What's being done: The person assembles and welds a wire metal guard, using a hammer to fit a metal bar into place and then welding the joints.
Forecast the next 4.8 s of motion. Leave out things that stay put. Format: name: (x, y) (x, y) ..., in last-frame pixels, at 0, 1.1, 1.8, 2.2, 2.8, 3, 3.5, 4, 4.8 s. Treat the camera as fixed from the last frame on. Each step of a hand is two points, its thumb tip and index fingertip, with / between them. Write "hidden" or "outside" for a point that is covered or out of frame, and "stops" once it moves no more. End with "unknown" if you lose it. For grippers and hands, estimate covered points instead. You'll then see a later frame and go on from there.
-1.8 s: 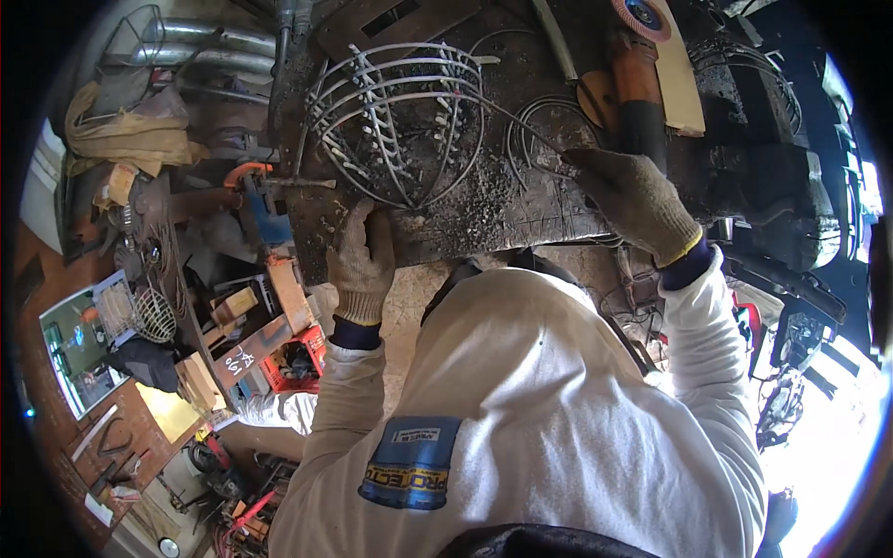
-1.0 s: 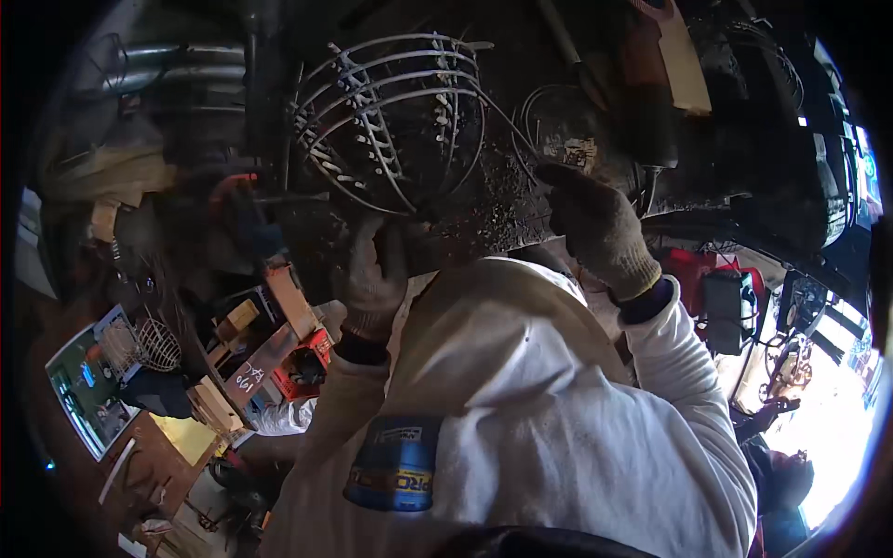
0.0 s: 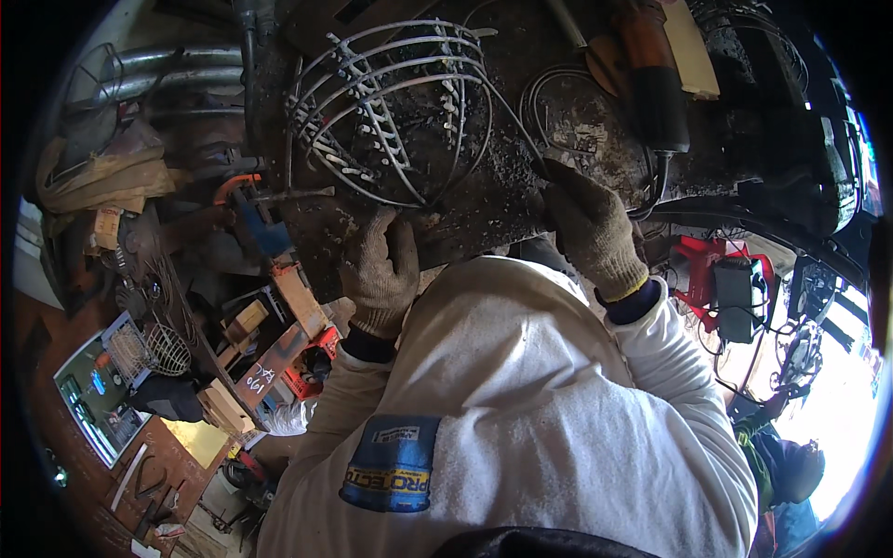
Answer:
thin curved metal rod: (516, 121) (544, 136) (560, 103) (569, 40) (518, 86) (381, 100) (402, 105) (500, 112) (543, 204)
welding electrode holder with electrode: hidden hidden hidden (803, 270) (803, 270) (818, 260) (812, 232) (852, 295) (413, 384)
left hand: (402, 223)/(396, 204) (394, 226)/(388, 211) (397, 228)/(391, 217) (424, 239)/(414, 217) (461, 235)/(465, 209) (402, 242)/(395, 215) (398, 228)/(387, 211) (430, 248)/(433, 228) (549, 337)/(545, 307)
right hand: (549, 192)/(541, 172) (602, 215)/(583, 197) (602, 202)/(580, 182) (524, 183)/(518, 153) (563, 187)/(574, 158) (751, 206)/(756, 217) (762, 202)/(768, 214) (788, 252)/(799, 247) (510, 356)/(535, 298)

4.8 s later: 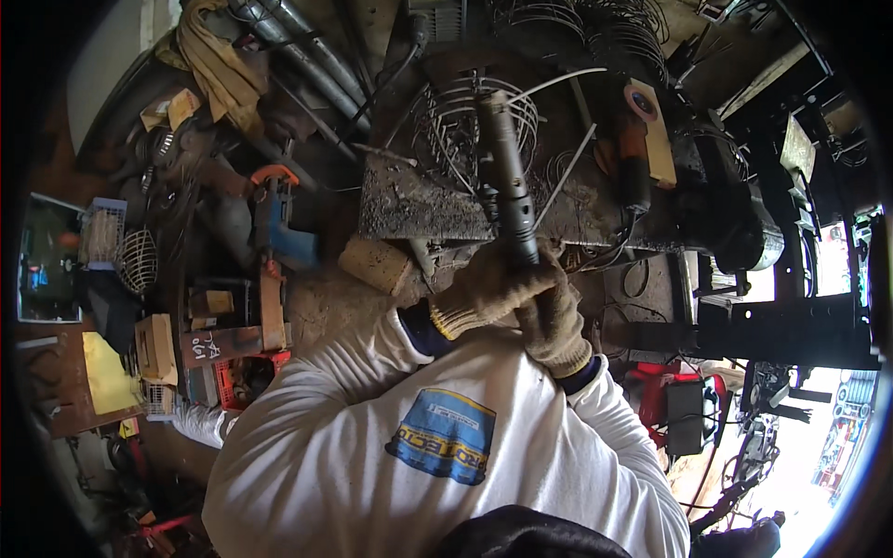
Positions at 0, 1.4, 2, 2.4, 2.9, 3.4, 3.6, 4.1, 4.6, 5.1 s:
thin curved metal rod: (565, 174) (500, 155) (508, 157) (339, 168) (329, 220) (315, 202) (308, 196) (325, 201) (330, 207) (319, 205)
welding electrode holder with electrode: (508, 174) (279, 143) (332, 107) (278, 126) (243, 135) (237, 130) (236, 128) (258, 133) (267, 139) (265, 143)
T-shaped chipping hammer: (392, 139) (392, 139) (392, 139) (392, 139) (407, 135) (521, 145) (584, 181) (549, 194) stops
left hand: (551, 280)/(549, 265) (354, 209)/(370, 196) (379, 185)/(394, 172) (335, 196)/(360, 178) (287, 197)/(302, 175) (281, 192)/(295, 168) (279, 193)/(293, 169) (291, 203)/(301, 182) (302, 208)/(308, 197) (303, 213)/(307, 196)
right hand: (517, 297)/(545, 249) (542, 217)/(539, 193) (507, 209)/(507, 195) (370, 228)/(374, 210) (396, 168)/(406, 163) (521, 184)/(525, 163) (575, 220)/(587, 203) (571, 173)/(579, 163) (584, 111)/(598, 116) (595, 112)/(589, 116)

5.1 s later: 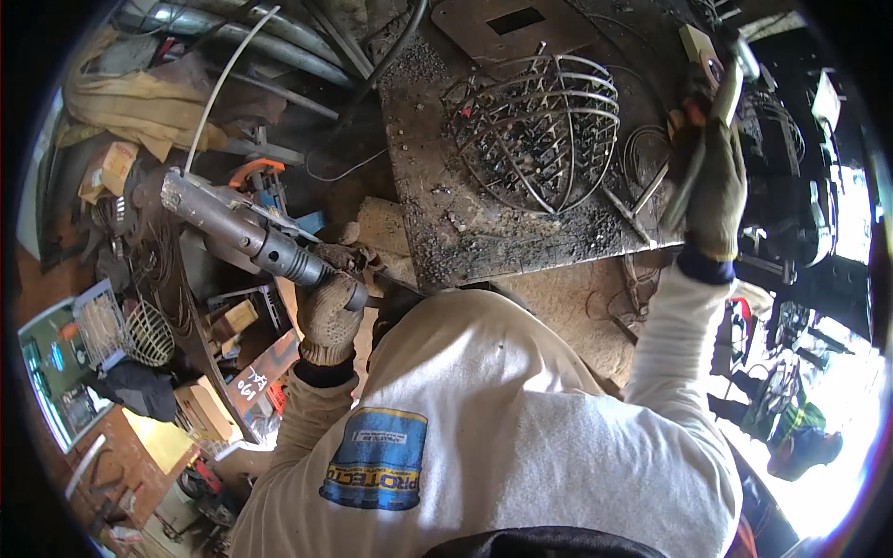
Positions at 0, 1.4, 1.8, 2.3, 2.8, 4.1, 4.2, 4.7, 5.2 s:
thin curved metal rod: (356, 261) (279, 215) (288, 207) (288, 200) (304, 226) (612, 194) (603, 191) (547, 150) (563, 154)
welding electrode holder with electrode: (254, 240) (253, 135) (264, 124) (257, 126) (250, 151) (362, 97) (361, 95) (366, 115) (389, 86)
steel hammer with metal handle: (720, 112) (462, 236) (469, 238) (483, 244) (678, 167) (654, 162) stops
left hand: (341, 282)/(332, 249) (275, 222)/(288, 202) (282, 214)/(297, 196) (279, 209)/(296, 191) (291, 234)/(304, 208) (400, 210)/(436, 179) (400, 210)/(433, 182) (394, 223)/(421, 187) (403, 192)/(420, 169)
right hand: (707, 121)/(689, 112) (467, 220)/(466, 216) (463, 223)/(464, 216) (483, 244)/(488, 235) (665, 171)/(672, 172) (677, 336)/(675, 283) (676, 323)/(670, 270) (622, 271)/(606, 214) (642, 268)/(629, 214)

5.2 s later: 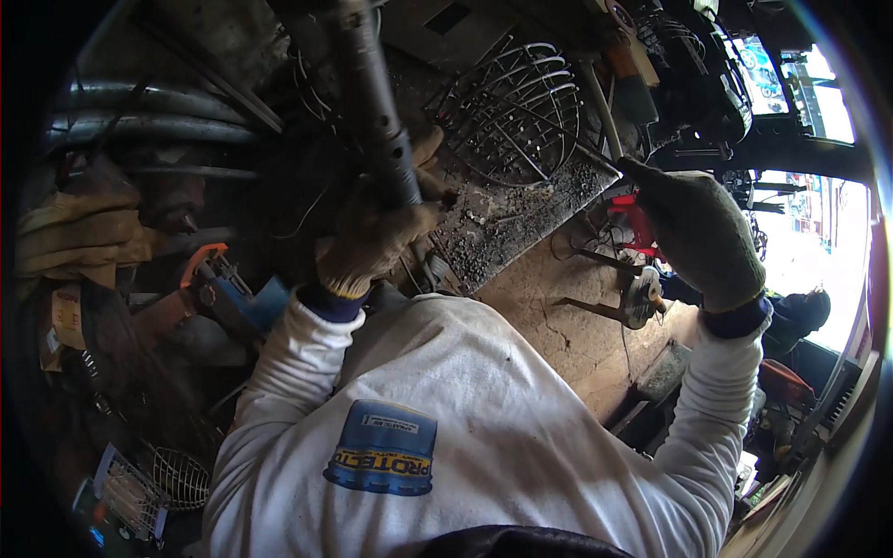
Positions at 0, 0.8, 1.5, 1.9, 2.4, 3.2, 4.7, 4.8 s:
thin curved metal rod: (558, 131) (541, 124) (552, 144) (553, 149) (545, 147) (548, 156) stops
welding electrode holder with electrode: (377, 112) (463, 116) (471, 118) (470, 117) (338, 153) (259, 190) (302, 186) (312, 187)
left hand: (432, 210)/(436, 183) (471, 207)/(468, 198) (473, 213)/(472, 202) (475, 213)/(473, 201) (402, 260)/(405, 235) (298, 264)/(298, 226) (321, 255)/(323, 232) (326, 254)/(329, 233)
right hand: (652, 197)/(626, 162) (639, 199)/(613, 167) (637, 219)/(613, 185) (627, 227)/(607, 191) (624, 231)/(606, 193) (623, 241)/(608, 198) stops

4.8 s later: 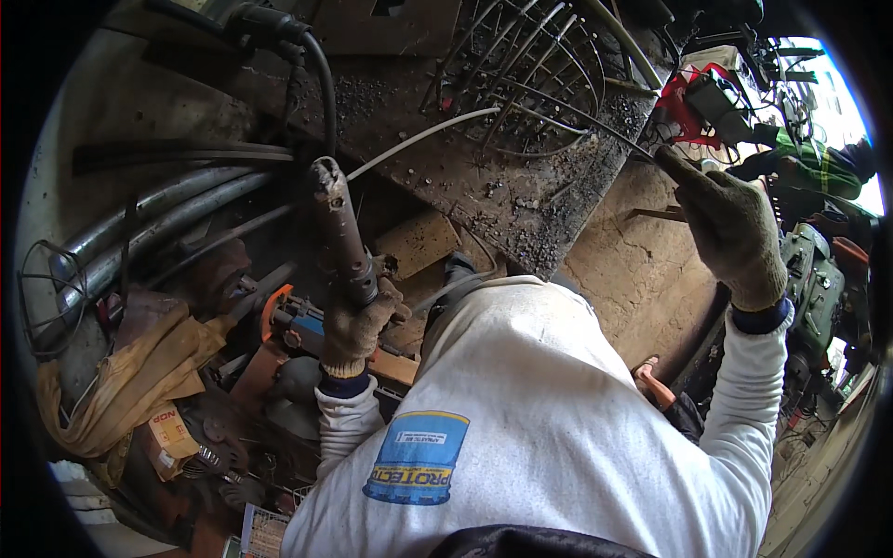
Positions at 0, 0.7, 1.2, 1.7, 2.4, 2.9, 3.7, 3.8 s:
thin curved metal rod: (579, 114) (579, 112) (581, 113) (581, 113) (591, 118) (593, 119) (589, 109) (601, 115)
welding electrode holder with electrode: (345, 234) (347, 226) (345, 228) (349, 222) (352, 215) (359, 209) (353, 209) (360, 203)
left hand: (389, 295)/(382, 269) (395, 289)/(387, 262) (393, 287)/(387, 260) (398, 285)/(386, 258) (396, 278)/(395, 248) (403, 276)/(397, 248) (377, 270)/(369, 245) (398, 276)/(389, 253)
right hand: (688, 196)/(663, 149) (691, 195)/(665, 152) (689, 193)/(662, 148) (689, 192)/(664, 151) (692, 192)/(671, 158) (685, 190)/(674, 169) (702, 193)/(673, 145) (695, 187)/(666, 139)

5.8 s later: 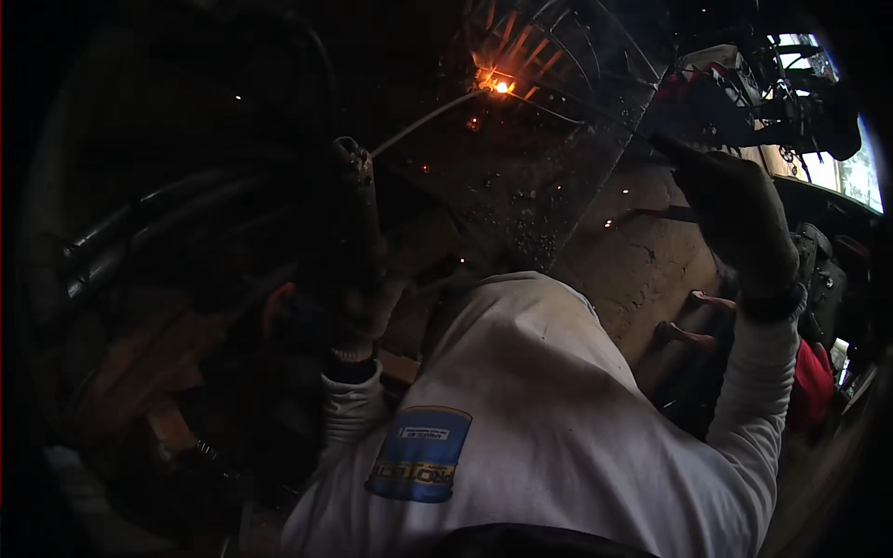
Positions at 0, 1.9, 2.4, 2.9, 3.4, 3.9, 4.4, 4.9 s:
thin curved metal rod: (589, 107) hidden (577, 100) (650, 118) (632, 40) (602, 4) (577, 159) (550, 174)
welding electrode holder with electrode: (359, 212) (345, 220) (347, 228) (333, 246) (339, 287) (462, 389) (452, 373) (371, 334)
left hand: (402, 276)/(392, 264) (380, 273)/(376, 249) (395, 280)/(395, 275) (394, 291)/(387, 276) (424, 309)/(406, 293) (528, 358)/(505, 347) (518, 350)/(498, 335) (446, 338)/(428, 318)
right hand: (689, 180)/(658, 136) (696, 179)/(662, 140) (684, 172)/(654, 132) (713, 210)/(703, 173) (674, 113)/(665, 92) (645, 44)/(629, 24) (658, 198)/(638, 178) (639, 247)/(619, 210)

